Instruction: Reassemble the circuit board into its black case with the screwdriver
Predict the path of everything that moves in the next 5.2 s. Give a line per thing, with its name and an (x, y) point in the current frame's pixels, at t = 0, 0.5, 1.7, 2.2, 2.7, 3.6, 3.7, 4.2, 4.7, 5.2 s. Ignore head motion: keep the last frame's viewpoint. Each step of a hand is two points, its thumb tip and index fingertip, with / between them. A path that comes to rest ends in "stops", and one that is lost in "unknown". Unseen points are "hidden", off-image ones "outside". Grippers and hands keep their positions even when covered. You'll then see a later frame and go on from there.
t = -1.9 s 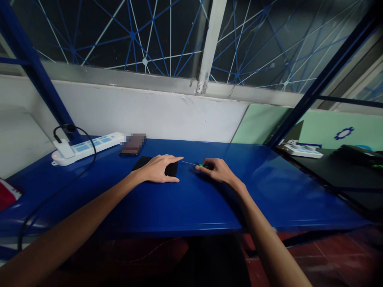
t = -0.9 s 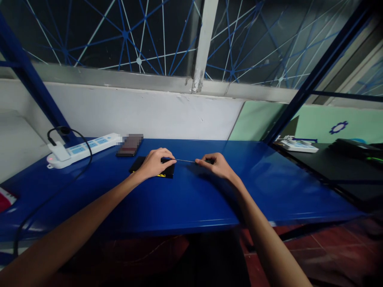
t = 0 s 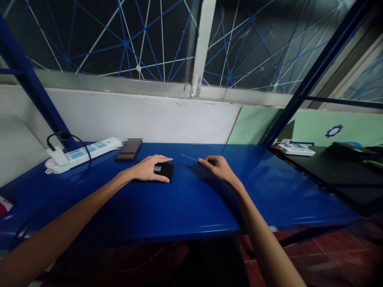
green-handled screwdriver: (199, 161) (194, 176) (193, 176) (193, 177) (193, 176) (193, 175) (194, 175) (193, 175) (195, 173) (201, 161)
left hand: (169, 178)/(175, 160) (167, 179)/(172, 163) (168, 178)/(172, 163) (168, 178)/(171, 163) (168, 178)/(171, 162) (172, 178)/(177, 161) (172, 179)/(177, 162) (173, 179)/(178, 162) (175, 176)/(178, 165) (178, 164)/(179, 166)
right hand: (199, 160)/(205, 169) (195, 177)/(198, 182) (193, 180)/(198, 177) (194, 185)/(199, 178) (194, 181)/(200, 179) (193, 176)/(199, 180) (194, 178)/(201, 181) (194, 176)/(199, 181) (194, 177)/(201, 178) (200, 164)/(207, 168)

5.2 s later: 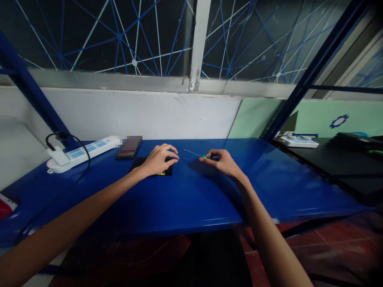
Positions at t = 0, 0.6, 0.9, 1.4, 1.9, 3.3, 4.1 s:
green-handled screwdriver: (202, 156) (206, 152) (204, 154) (204, 154) (202, 157) (199, 173) (199, 172)
black case: (152, 166) (153, 166) (153, 168) (164, 182) (160, 172) (156, 169) (155, 168)
left hand: (179, 160)/(180, 161) (168, 170)/(174, 158) (167, 172)/(171, 163) (171, 166)/(177, 162) (167, 156)/(159, 161) (179, 186)/(181, 167) (181, 183)/(180, 166)
right hand: (201, 159)/(208, 163) (205, 152)/(211, 161) (204, 155)/(210, 163) (204, 156)/(210, 163) (203, 157)/(208, 165) (198, 175)/(206, 179) (199, 175)/(208, 176)

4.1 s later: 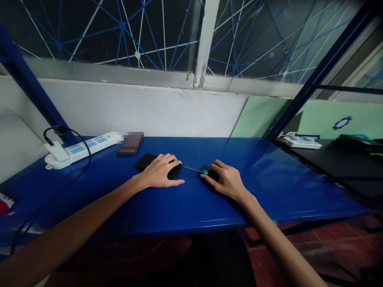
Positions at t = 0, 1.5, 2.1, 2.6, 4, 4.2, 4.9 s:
left hand: (184, 182)/(183, 165) (186, 184)/(183, 163) (186, 185)/(186, 163) (185, 186)/(187, 159) (185, 187)/(190, 159) (185, 186)/(189, 158) (186, 182)/(188, 163)

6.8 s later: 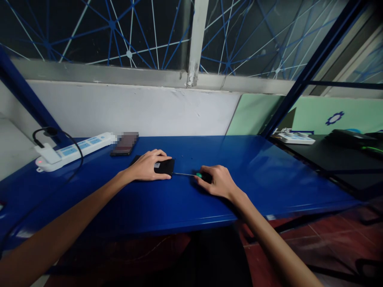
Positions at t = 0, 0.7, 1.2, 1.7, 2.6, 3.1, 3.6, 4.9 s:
right hand: (196, 177)/(203, 180) (197, 176)/(205, 181) (198, 178)/(201, 179) (195, 176)/(199, 175) (196, 170)/(200, 172) (192, 171)/(198, 174) (192, 175)/(197, 172) (195, 173)/(201, 172)

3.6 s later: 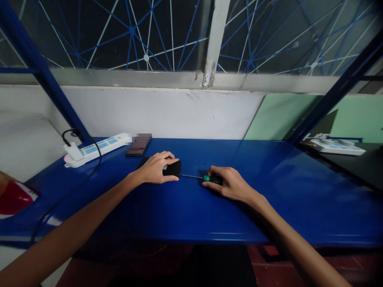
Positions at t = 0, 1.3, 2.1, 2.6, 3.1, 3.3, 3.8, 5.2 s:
left hand: (179, 179)/(181, 160) (179, 181)/(181, 161) (182, 185)/(187, 178) (183, 182)/(186, 180) (183, 182)/(186, 180) (182, 182)/(186, 180) (183, 182)/(185, 180) (183, 181)/(187, 177)

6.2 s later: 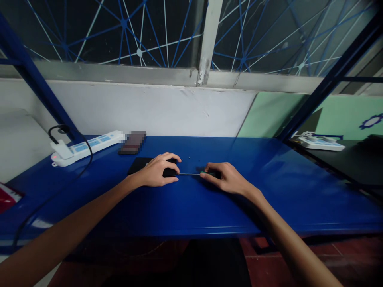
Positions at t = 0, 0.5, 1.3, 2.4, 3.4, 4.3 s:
green-handled screwdriver: (200, 174) (201, 175) (202, 172) (217, 161) (215, 162) hidden
black case: (153, 168) (153, 168) (153, 168) (154, 168) (154, 152) (207, 144)
left hand: (178, 179)/(178, 177) (178, 179)/(178, 177) (179, 171)/(179, 175) (164, 178)/(172, 160) (152, 137)/(165, 140) (168, 150)/(169, 157)
right hand: (202, 176)/(207, 177) (201, 180)/(207, 176) (203, 176)/(211, 174) (216, 164)/(225, 169) (214, 156)/(225, 159) (211, 143)/(220, 160)

